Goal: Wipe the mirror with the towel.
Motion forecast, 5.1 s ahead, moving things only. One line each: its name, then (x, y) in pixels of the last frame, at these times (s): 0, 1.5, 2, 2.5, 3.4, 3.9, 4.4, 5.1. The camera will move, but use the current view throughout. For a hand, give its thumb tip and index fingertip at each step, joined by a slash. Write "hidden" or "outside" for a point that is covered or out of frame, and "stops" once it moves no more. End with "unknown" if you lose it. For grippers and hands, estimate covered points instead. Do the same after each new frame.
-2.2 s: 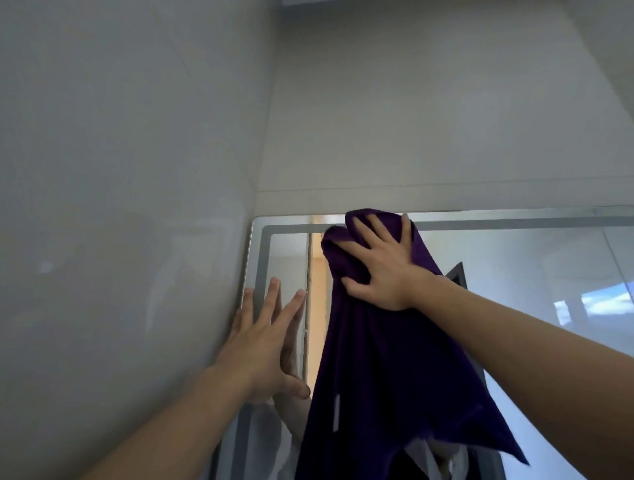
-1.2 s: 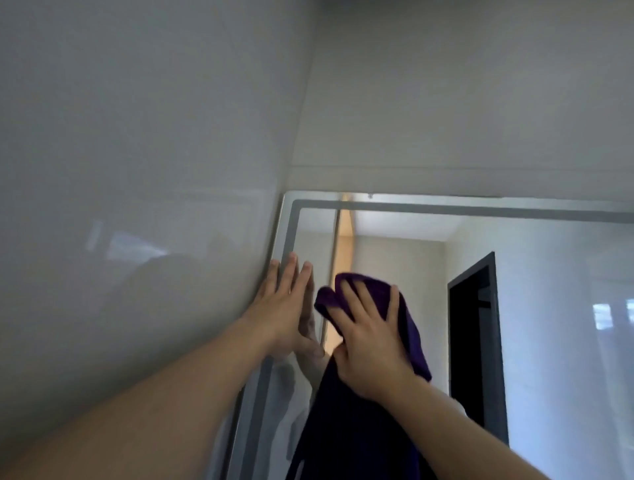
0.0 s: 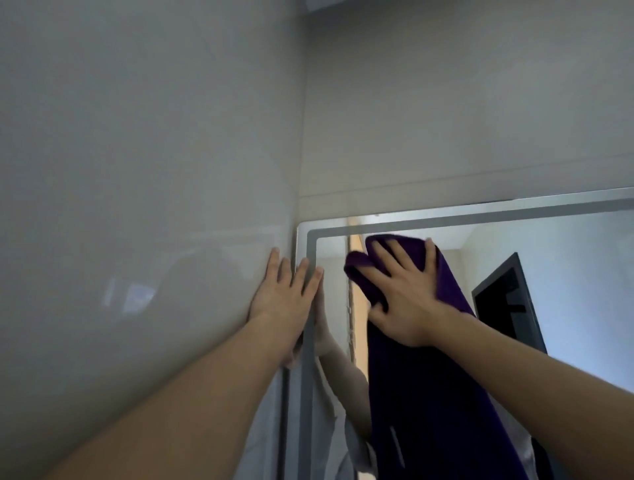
purple towel: (426, 371) (390, 462) outside outside (401, 468) (374, 458) outside outside
left hand: (290, 354)/(317, 261) (265, 296)/(276, 255) (408, 387)/(407, 378) outside (324, 351)/(352, 281) (333, 322)/(353, 238) (342, 383)/(356, 276) (363, 458)/(378, 328)
right hand: (372, 301)/(356, 260) (332, 394)/(307, 347) (348, 430)/(349, 420) (325, 460)/(300, 400) (352, 380)/(338, 341) (347, 373)/(344, 321) outside outside

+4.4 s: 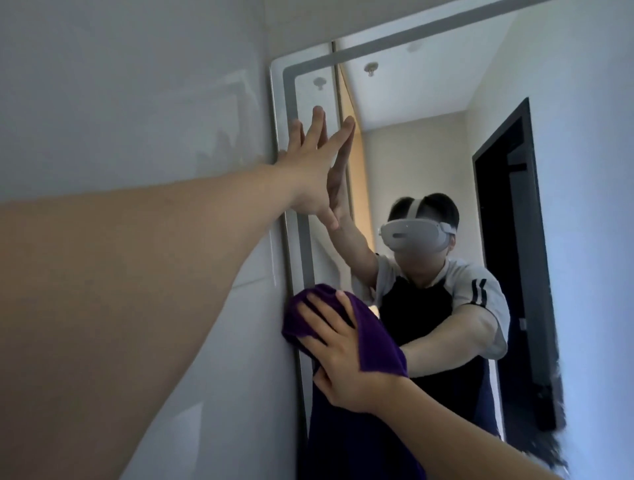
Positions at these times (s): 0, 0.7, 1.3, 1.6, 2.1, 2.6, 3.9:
purple towel: (349, 406) (362, 444) (480, 404) (457, 455) outside outside outside
left hand: (338, 229)/(344, 116) (362, 283)/(372, 168) (362, 302)/(380, 191) (402, 301)/(393, 193) (435, 289)/(425, 177) (540, 273)/(540, 137) outside
right hand: (318, 371)/(294, 331) (332, 413)/(306, 375) (444, 336)/(416, 294) (425, 406)/(389, 373) (596, 269)/(561, 216) outside/(584, 311) outside

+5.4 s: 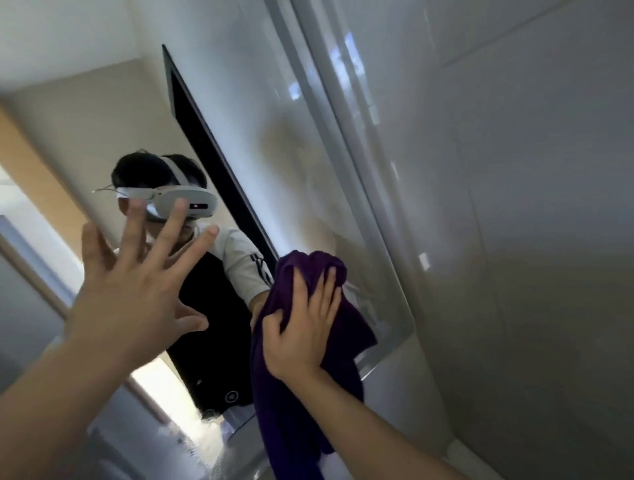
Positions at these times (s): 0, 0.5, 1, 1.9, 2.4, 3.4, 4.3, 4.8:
purple towel: (302, 361) (287, 345) (300, 456) outside outside outside outside outside
left hand: (207, 335)/(205, 229) (133, 344)/(79, 242) (101, 385)/(40, 301) outside outside outside outside outside
right hand: (273, 315)/(292, 265) (236, 369)/(217, 330) (294, 452)/(268, 441) outside outside outside outside outside

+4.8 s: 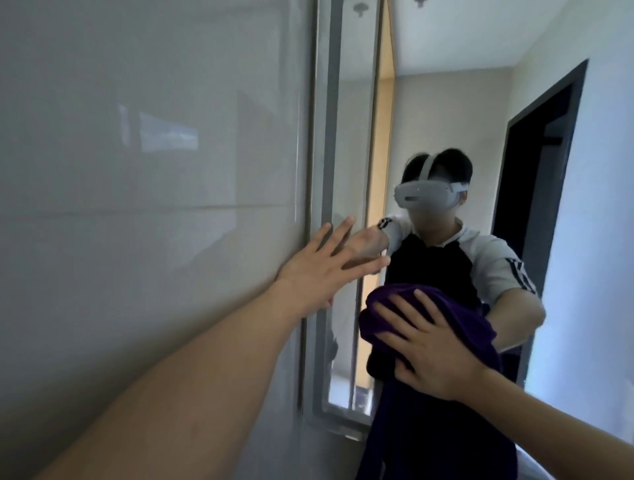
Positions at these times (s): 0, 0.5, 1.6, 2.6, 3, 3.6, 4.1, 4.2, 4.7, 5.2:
purple towel: (436, 391) (385, 256) (489, 350) (628, 347) outside outside outside outside outside outside
left hand: (330, 302)/(385, 249) (335, 258)/(350, 179) (384, 266)/(400, 170) (570, 287)/(606, 161) (591, 291)/(627, 158) outside outside outside (631, 344)/outside (542, 387)/(608, 309)
right hand: (399, 365)/(377, 330) (359, 215)/(348, 174) (459, 303)/(446, 261) (611, 263)/outside outside outside outside outside outside outside/(610, 439)

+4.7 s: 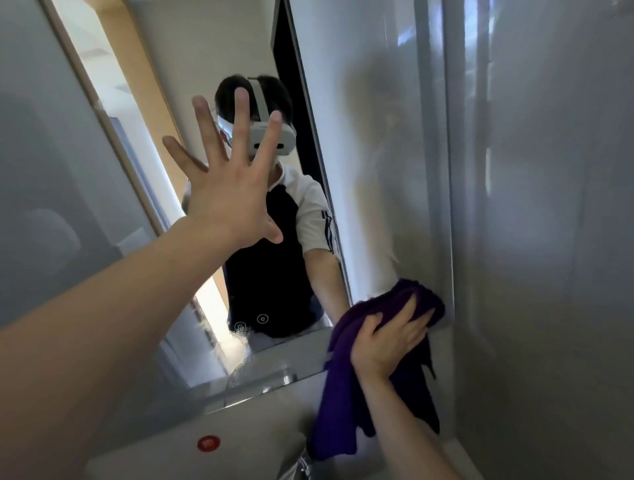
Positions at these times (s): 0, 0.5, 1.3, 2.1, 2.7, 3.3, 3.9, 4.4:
purple towel: (374, 371) (343, 380) (311, 381) (358, 463) outside outside outside outside
left hand: (285, 239)/(273, 113) (251, 305)/(258, 218) (210, 338)/(208, 263) (336, 451)/(360, 443) outside outside outside (364, 478)/outside
right hand: (375, 318)/(409, 295) (320, 346)/(318, 312) (287, 363)/(248, 335) (358, 406)/(344, 348) outside outside outside outside/(467, 456)

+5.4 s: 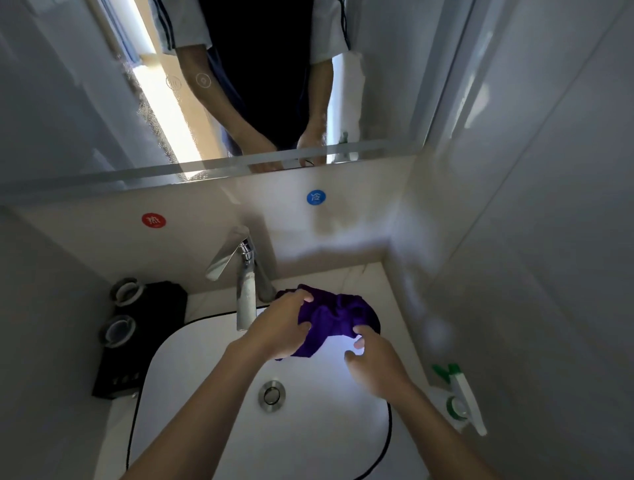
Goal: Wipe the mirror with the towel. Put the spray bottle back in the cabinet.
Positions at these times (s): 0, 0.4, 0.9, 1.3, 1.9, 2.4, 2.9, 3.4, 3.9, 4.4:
white spray bottle with green nozzle: (451, 408) (451, 408) (442, 408) (443, 421) outside outside outside outside outside outside
left hand: (308, 321)/(311, 295) (391, 365)/(398, 344) (322, 392)/(331, 376) (341, 421)/(349, 414) (146, 448)/(157, 428) outside/(76, 454) (109, 445)/(109, 453) (125, 433)/(122, 442) (137, 415)/(139, 425) (133, 415)/(134, 425)
right hand: (349, 353)/(355, 326) (444, 390)/(440, 372) (450, 410)/(459, 397) (462, 408)/(461, 401) (196, 436)/(194, 456) (114, 476)/outside (141, 449)/(140, 450) (151, 438)/(145, 442) (168, 423)/(164, 433) (166, 423)/(161, 429)

